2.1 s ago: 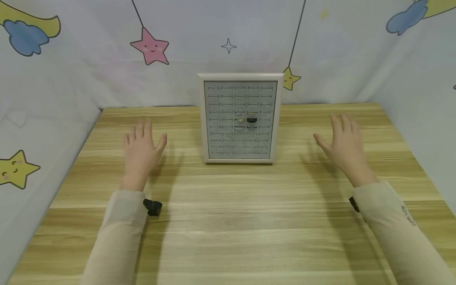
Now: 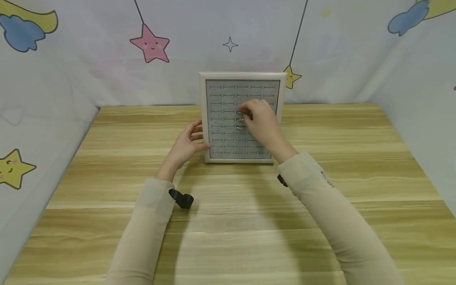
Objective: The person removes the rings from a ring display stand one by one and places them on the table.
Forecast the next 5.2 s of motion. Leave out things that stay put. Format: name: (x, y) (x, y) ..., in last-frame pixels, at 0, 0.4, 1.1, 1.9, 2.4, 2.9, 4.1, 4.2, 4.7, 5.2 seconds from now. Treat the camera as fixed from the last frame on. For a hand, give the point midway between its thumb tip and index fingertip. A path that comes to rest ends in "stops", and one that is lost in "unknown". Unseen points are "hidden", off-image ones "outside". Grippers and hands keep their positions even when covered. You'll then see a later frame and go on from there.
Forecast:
thin silver ring: (241, 112) (240, 113) (244, 112) (300, 96) (299, 128) (298, 139) stops
right hand: (238, 113) (236, 114) (241, 110) (295, 92) (295, 126) (295, 137) (303, 87) (298, 84) (257, 101) (240, 119)

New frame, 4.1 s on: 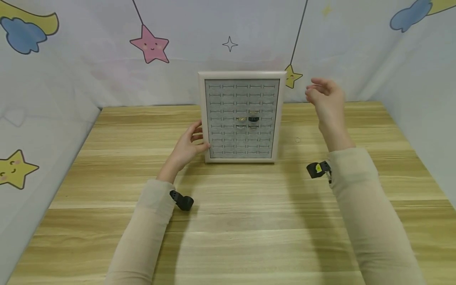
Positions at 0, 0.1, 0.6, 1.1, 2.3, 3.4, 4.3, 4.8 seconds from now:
gold ring with ornament: (242, 120) (242, 120) (242, 120) (242, 120) (240, 120) (252, 107) (303, 111) (309, 136)
right hand: (303, 86) (298, 83) (256, 100) (240, 119) (237, 121) (248, 107) (297, 110) (302, 134)

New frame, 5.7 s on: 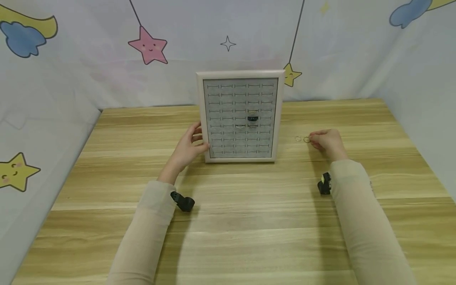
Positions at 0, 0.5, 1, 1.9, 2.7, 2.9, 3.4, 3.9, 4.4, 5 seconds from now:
silver band ring: (241, 127) (241, 127) (241, 127) (241, 127) (240, 126) (240, 127) (240, 126) (241, 126) (246, 120) (303, 97)
right hand: (304, 136) (310, 115) (286, 93) (237, 125) (233, 127) (233, 128) (235, 127) (237, 126) (243, 118) (298, 94)

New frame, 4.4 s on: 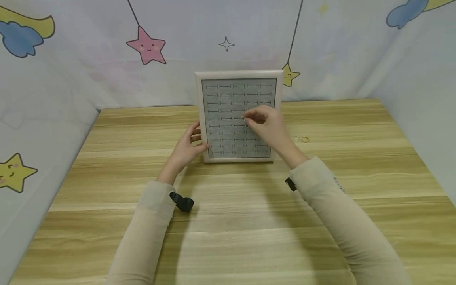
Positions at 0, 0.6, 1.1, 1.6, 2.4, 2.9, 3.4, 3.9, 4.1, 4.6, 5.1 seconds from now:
silver band ring: (245, 120) (302, 97) (319, 124) (315, 138) stops
right hand: (241, 118) (296, 94) (314, 120) (311, 135) (314, 134) (312, 106) (288, 89) (263, 102) (255, 109) (247, 114) (246, 114)

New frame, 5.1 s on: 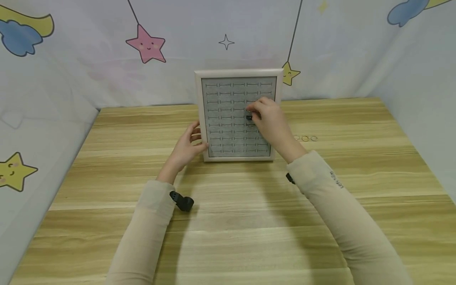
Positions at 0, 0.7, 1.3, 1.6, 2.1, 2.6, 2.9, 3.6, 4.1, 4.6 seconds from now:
thin gold ring: (251, 110) (251, 110) (253, 109) (261, 100) (298, 89) (314, 104) (318, 114) (321, 131) (322, 138) (322, 138)
right hand: (246, 113) (247, 113) (250, 112) (257, 102) (292, 89) (307, 102) (313, 112) (314, 129) (316, 135) (318, 134)

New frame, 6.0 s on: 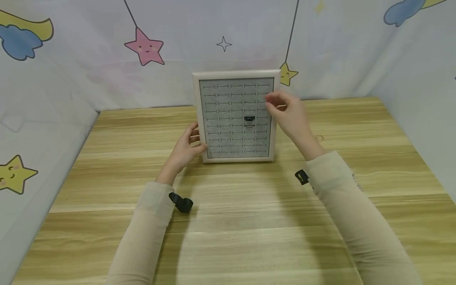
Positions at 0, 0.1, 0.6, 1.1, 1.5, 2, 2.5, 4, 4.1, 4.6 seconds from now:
wide black ring: (249, 119) (249, 119) (249, 119) (250, 119) (250, 119) (250, 118) (250, 118) (299, 92) (304, 94) (323, 114)
right hand: (261, 102) (256, 107) (247, 119) (245, 120) (246, 120) (247, 121) (248, 121) (293, 92) (298, 94) (316, 111)

